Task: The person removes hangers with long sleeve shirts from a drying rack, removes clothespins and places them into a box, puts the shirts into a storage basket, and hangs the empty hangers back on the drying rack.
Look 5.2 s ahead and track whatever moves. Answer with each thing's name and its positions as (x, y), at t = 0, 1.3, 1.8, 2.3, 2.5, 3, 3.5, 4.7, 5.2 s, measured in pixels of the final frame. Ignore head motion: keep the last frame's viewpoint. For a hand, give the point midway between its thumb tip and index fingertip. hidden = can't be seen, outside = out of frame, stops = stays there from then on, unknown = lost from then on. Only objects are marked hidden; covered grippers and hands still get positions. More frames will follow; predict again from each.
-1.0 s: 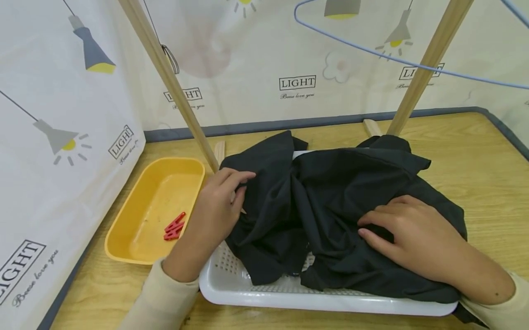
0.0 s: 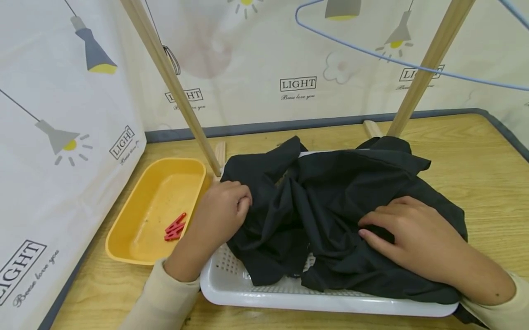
left hand: (247, 197) (252, 218) (258, 237) (263, 250) (265, 252) (272, 221) (271, 206) (272, 217) (265, 224)

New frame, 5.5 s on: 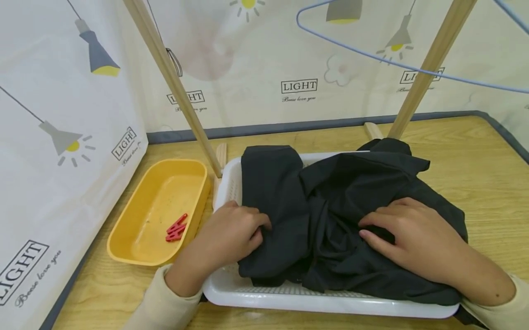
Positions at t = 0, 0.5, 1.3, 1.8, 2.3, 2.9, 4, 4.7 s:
left hand: (265, 226) (266, 232) (273, 220) (278, 224) (276, 225) (265, 208) stops
right hand: (356, 228) (356, 228) (357, 228) (356, 228) (357, 229) (357, 228) (392, 173) (395, 185)

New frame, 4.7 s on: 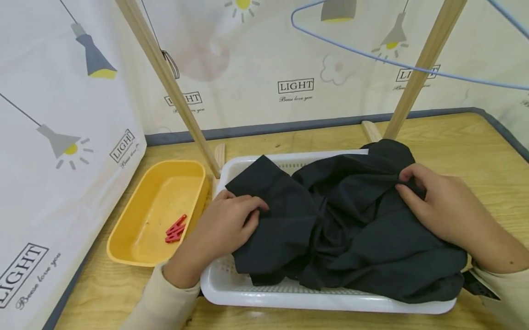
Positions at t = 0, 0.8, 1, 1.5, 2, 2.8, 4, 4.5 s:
right hand: (391, 183) (364, 223) (358, 234) (352, 240) (365, 209) (392, 164) (400, 184) (406, 185)

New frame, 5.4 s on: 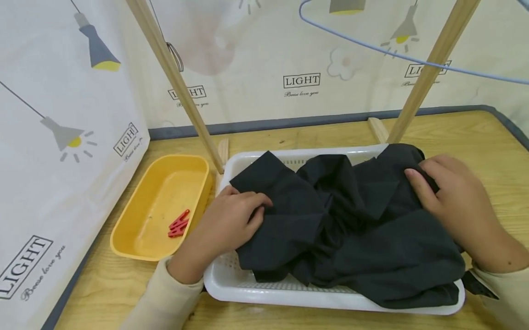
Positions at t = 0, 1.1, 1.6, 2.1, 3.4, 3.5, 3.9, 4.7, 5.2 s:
right hand: (405, 176) (392, 185) (387, 188) (387, 188) (398, 162) (398, 163) (400, 173) (419, 177) (416, 170)

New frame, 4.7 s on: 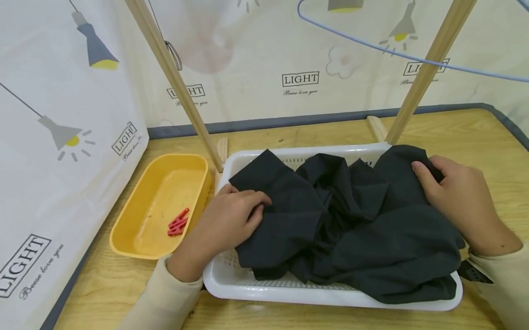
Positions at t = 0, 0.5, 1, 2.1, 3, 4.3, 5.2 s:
right hand: (417, 175) (414, 168) (408, 176) (379, 210) (390, 173) (397, 182) (361, 228)

